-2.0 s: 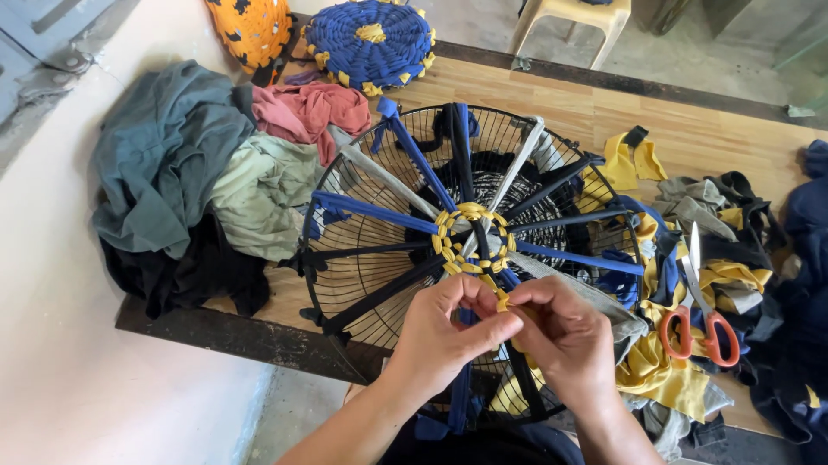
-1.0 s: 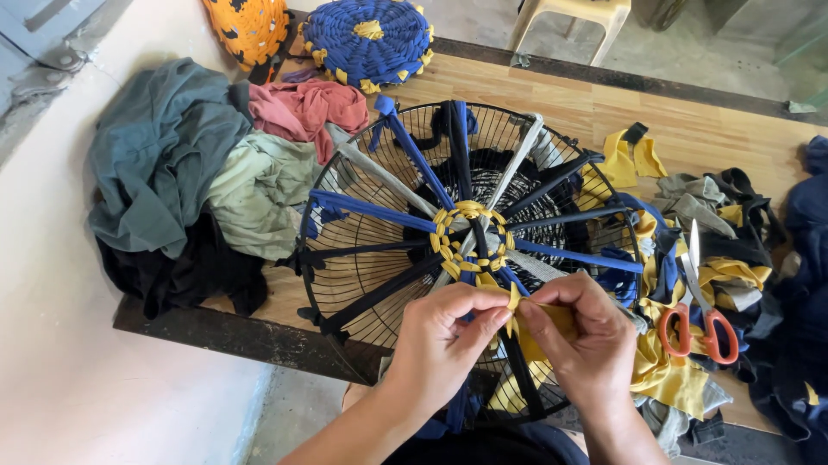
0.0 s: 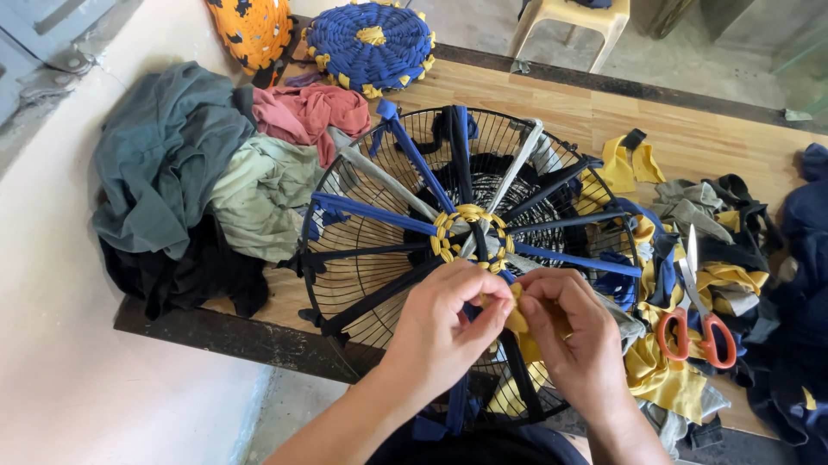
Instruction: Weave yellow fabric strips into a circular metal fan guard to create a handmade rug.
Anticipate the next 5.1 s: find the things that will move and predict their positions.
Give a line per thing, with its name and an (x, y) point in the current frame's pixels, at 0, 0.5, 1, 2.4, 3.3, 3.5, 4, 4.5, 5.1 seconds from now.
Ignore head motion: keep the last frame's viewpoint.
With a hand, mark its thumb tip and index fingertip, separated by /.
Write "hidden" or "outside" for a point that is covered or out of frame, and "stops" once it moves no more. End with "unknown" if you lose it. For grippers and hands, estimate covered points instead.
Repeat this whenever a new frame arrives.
long yellow fabric strip: (520, 318) (529, 255) (699, 253) (591, 269) (561, 275) (559, 279) (569, 317) (492, 335) (457, 328)
left hand: (508, 304)/(503, 299) (523, 213)/(523, 205) (556, 272)/(558, 270) (531, 285)/(531, 294) (453, 399)/(430, 388) (409, 368)/(384, 369) (536, 328)/(534, 299) (500, 368)/(493, 330) (442, 369)/(457, 361)
right hand: (526, 300)/(529, 296) (528, 315)/(542, 290) (809, 281)/(813, 289) (610, 270)/(608, 262) (603, 269)/(604, 267) (601, 277)/(603, 274) (593, 332)/(599, 307) (499, 363)/(509, 352) (484, 379)/(475, 340)

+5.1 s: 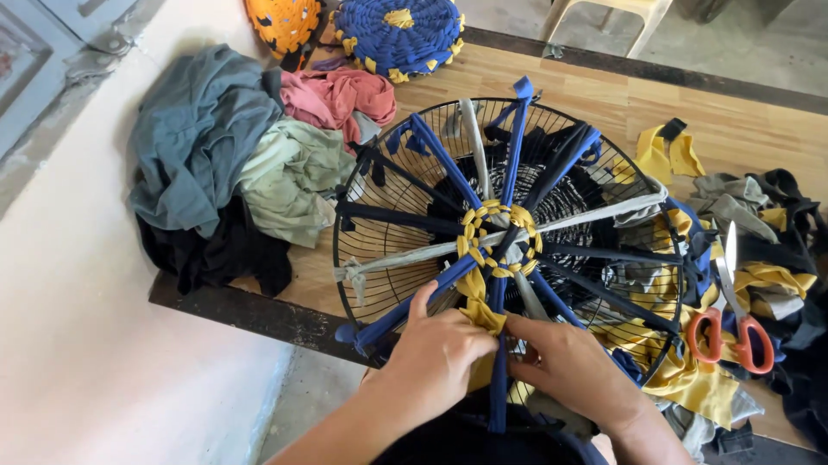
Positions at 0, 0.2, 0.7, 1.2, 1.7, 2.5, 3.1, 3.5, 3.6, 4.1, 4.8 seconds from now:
round wire fan guard with fabric spokes: (501, 239) (501, 239) (501, 239) (501, 239) (497, 236) (503, 227) (510, 228) (513, 224) (512, 224) (512, 218) (500, 228)
long yellow fabric strip: (481, 314) (482, 303) (617, 284) (635, 277) (563, 289) (549, 270) (554, 266) (556, 261) (554, 260) (555, 258) (553, 269)
left hand: (465, 355)/(481, 347) (474, 359)/(495, 317) (476, 364)/(494, 338) (471, 310)/(478, 283) (453, 304)/(469, 283) (491, 262)/(498, 248) (491, 250)/(493, 246) (482, 246)/(494, 242) (483, 252)/(492, 249) (499, 248)/(503, 238) (442, 282)/(440, 264)
right hand: (508, 366)/(499, 326) (509, 350)/(503, 325) (744, 257)/(742, 249) (518, 303)/(519, 277) (565, 289)/(576, 286) (560, 275)/(567, 271) (565, 267)/(572, 266) (570, 262)/(575, 261) (568, 262)/(573, 260) (566, 262)/(572, 258) (583, 275)/(588, 271)

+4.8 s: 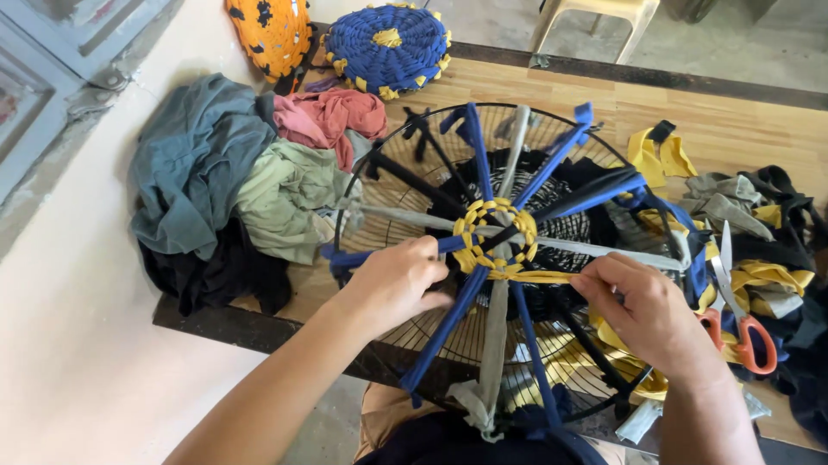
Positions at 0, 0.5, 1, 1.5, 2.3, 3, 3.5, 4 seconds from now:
long yellow fabric strip: (550, 278) (550, 279) (552, 278) (552, 265) (498, 273) (493, 262) (519, 267) (512, 277)
left hand: (441, 292)/(439, 274) (472, 259)/(471, 258) (475, 253)/(477, 250) (450, 274)/(464, 266) (454, 273)/(469, 270) (446, 276)/(458, 269) (451, 289)/(472, 265) (478, 252)/(477, 250)
right hand: (578, 282)/(585, 279) (580, 290)/(585, 287) (579, 287)/(583, 285) (575, 268)/(587, 263) (488, 259)/(497, 254) (497, 275)/(506, 259) (529, 282)/(540, 282) (524, 295)/(532, 289)

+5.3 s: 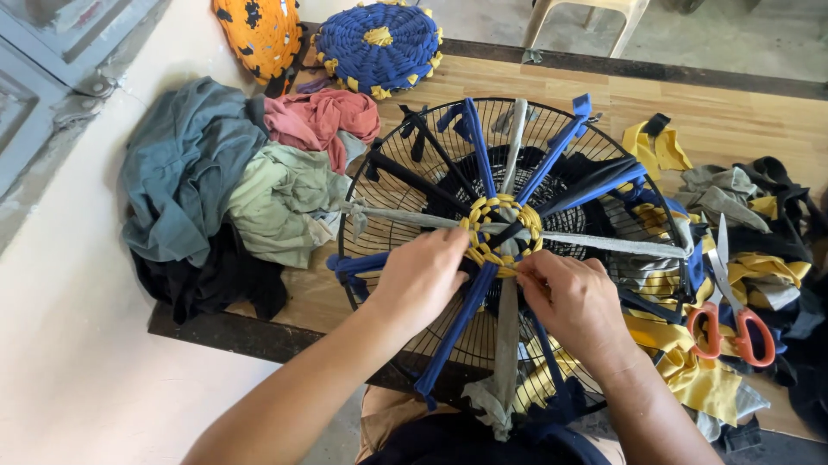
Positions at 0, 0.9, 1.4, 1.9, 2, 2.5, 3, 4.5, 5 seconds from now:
round wire fan guard with fabric spokes: (502, 234) (477, 228) (474, 231) (474, 231) (474, 231) (474, 231) (474, 235) (482, 238) (474, 230)
long yellow fabric strip: (511, 273) (562, 272) (533, 325) (471, 304) (465, 309) (480, 315) (555, 256) (524, 323) (564, 262)
left hand: (462, 271)/(462, 250) (406, 257)/(424, 244) (535, 323)/(538, 283) (454, 346)/(454, 347) (452, 354)/(451, 358) (470, 357)/(472, 339) (439, 329)/(434, 328) (460, 351)/(477, 325) (393, 302)/(408, 293)
right hand: (523, 280)/(527, 272) (610, 285)/(616, 287) (549, 306)/(539, 300) (495, 342)/(497, 316) (497, 341)/(497, 317) (512, 335)/(513, 312) (616, 244)/(618, 257) (548, 323)/(539, 305) (618, 254)/(613, 236)

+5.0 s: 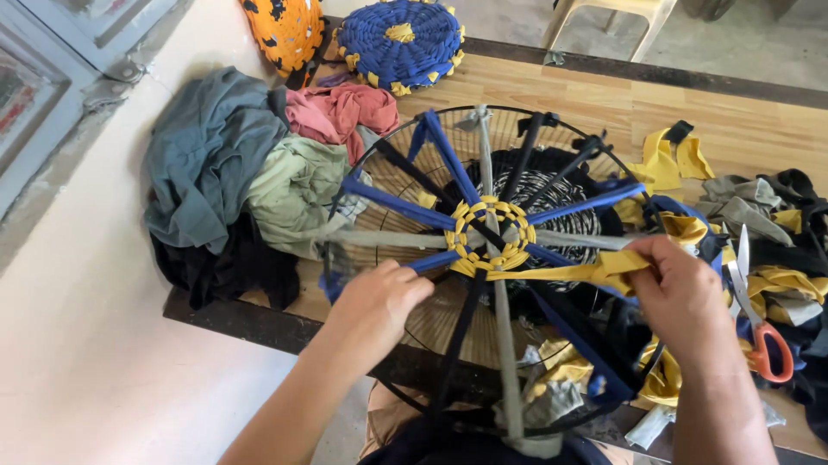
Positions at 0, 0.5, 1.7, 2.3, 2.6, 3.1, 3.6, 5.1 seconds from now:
long yellow fabric strip: (580, 271) (560, 315) (554, 314) (553, 313) (553, 315) (572, 286) (556, 290) (540, 285)
left hand: (407, 305)/(422, 297) (450, 268)/(460, 263) (462, 256)/(463, 257) (452, 260)/(462, 262) (452, 263)/(457, 264) (470, 290)/(461, 264) (513, 341)/(516, 299) (398, 295)/(407, 290)
right hand: (635, 266)/(631, 248) (597, 322)/(584, 309) (590, 328)/(574, 313) (585, 322)/(568, 311) (588, 322)/(570, 310) (610, 292)/(597, 274) (590, 288)/(597, 275) (568, 293)/(563, 278)

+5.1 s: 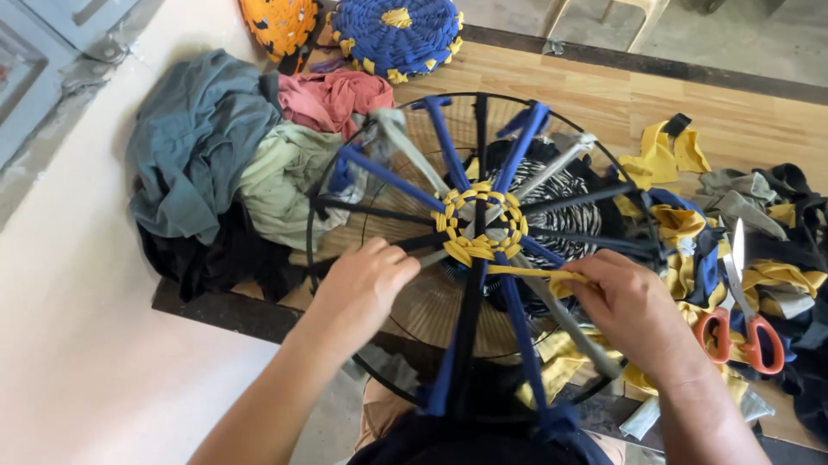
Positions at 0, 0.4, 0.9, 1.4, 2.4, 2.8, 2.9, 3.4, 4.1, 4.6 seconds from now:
round wire fan guard with fabric spokes: (481, 225) (487, 229) (487, 229) (487, 229) (494, 230) (492, 229) (493, 230) (498, 226) (496, 234) (505, 230)
long yellow fabric strip: (543, 274) (529, 265) (522, 300) (522, 307) (537, 303) (554, 302) (545, 295) (538, 273) (531, 285) (514, 308)
left hand: (400, 280)/(409, 276) (452, 295)/(472, 273) (516, 343)/(517, 331) (506, 363)/(511, 349) (442, 298)/(461, 259) (447, 287)/(458, 274) (452, 285)/(462, 273) (431, 278)/(441, 266) (415, 296)/(423, 292) (500, 326)/(495, 322)
right hand: (571, 282)/(567, 268) (564, 273)/(560, 252) (548, 299)/(548, 297) (531, 332)/(508, 314) (577, 302)/(561, 290) (602, 294)/(583, 288) (580, 292)/(557, 278) (551, 276)/(568, 273) (549, 288)/(556, 284) (531, 311)/(511, 315)

